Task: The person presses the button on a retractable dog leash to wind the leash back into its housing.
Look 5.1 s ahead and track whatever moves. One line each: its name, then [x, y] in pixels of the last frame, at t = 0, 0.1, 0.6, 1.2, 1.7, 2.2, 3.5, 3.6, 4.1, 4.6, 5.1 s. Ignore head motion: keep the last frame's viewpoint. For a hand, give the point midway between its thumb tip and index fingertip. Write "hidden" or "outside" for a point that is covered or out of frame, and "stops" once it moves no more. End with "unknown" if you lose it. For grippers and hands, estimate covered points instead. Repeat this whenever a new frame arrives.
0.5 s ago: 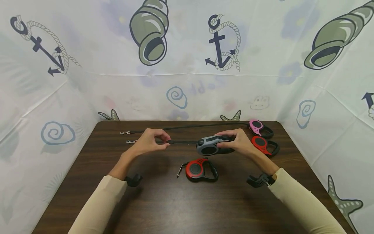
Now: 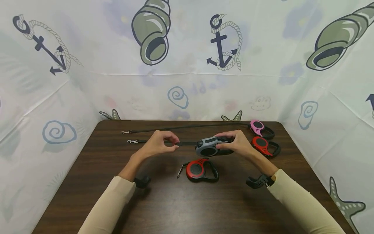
grey retractable dog leash: [212, 147] [211, 148] [210, 148] [211, 150] [220, 152] [231, 158] [237, 167] stops
left hand: [173, 146] [175, 146] [181, 148] [188, 149] [198, 151] [210, 156] [217, 163] [217, 164] [216, 165] [208, 156] [186, 148]
right hand: [211, 142] [210, 142] [209, 143] [211, 144] [220, 144] [230, 149] [234, 156] [234, 157] [236, 159] [242, 152] [252, 147]

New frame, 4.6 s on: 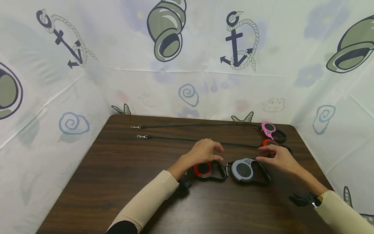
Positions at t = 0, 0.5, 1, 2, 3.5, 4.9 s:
left hand: [217, 156] [195, 146] [171, 139] [144, 136] [145, 138] [141, 139]
right hand: [253, 153] [263, 149] [269, 149] [267, 154] [269, 152] [273, 146]

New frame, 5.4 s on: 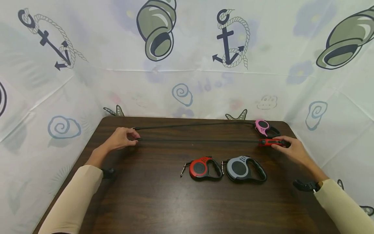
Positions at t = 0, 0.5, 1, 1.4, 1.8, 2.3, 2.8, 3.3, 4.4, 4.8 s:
red retractable dog leash: [272, 142] [272, 147] [273, 146] [274, 145] [274, 144] [274, 143] [272, 142] [271, 141] [265, 141] [263, 140]
left hand: [133, 140] [132, 140] [129, 140] [128, 139] [126, 139] [126, 139] [126, 139] [126, 138] [128, 136] [130, 135]
right hand: [268, 142] [269, 142] [274, 138] [273, 136] [274, 136] [276, 135] [273, 135] [269, 137] [263, 136] [260, 135]

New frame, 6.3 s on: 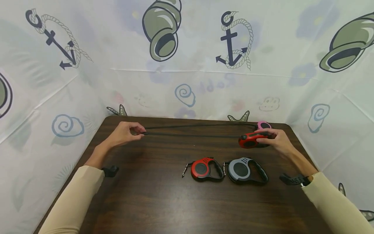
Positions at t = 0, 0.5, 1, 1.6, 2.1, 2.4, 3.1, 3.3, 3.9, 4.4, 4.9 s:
red retractable dog leash: [252, 140] [248, 138] [244, 137] [238, 134] [233, 133] [230, 135] [225, 139] [223, 139] [217, 139] [213, 139] [208, 139]
left hand: [139, 134] [143, 134] [147, 134] [154, 132] [157, 130] [158, 131] [162, 134] [164, 134] [170, 134] [178, 135] [183, 136]
right hand: [251, 136] [247, 134] [242, 133] [237, 130] [231, 129] [229, 131] [223, 135] [221, 134] [216, 134] [211, 134] [207, 134]

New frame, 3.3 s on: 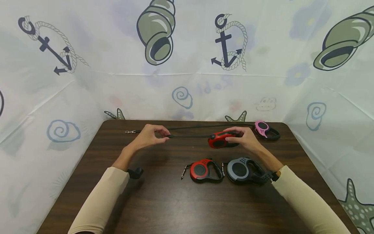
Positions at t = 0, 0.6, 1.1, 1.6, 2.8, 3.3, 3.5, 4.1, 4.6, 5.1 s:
red retractable dog leash: [222, 140] [217, 140] [212, 140] [207, 140] [204, 144] [202, 147] stops
left hand: [164, 138] [170, 137] [178, 138] [182, 139] [186, 143] [185, 146] [185, 147] [185, 148] [181, 145] [168, 138]
right hand: [220, 135] [215, 135] [210, 135] [206, 135] [202, 137] [201, 140] [200, 143] [202, 144] [207, 140] [221, 134]

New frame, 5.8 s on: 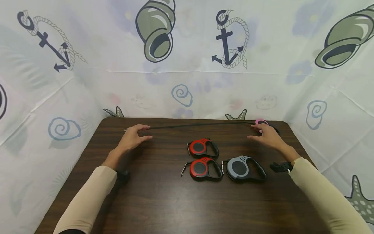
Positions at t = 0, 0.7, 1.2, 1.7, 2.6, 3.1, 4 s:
pink retractable dog leash: [263, 124] [263, 127] [264, 129] [264, 131] [265, 133] [267, 134] [269, 131]
left hand: [146, 132] [135, 130] [134, 131] [132, 132] [130, 137] stops
right hand: [245, 131] [255, 133] [257, 134] [259, 136] [262, 137] [264, 137] [267, 134]

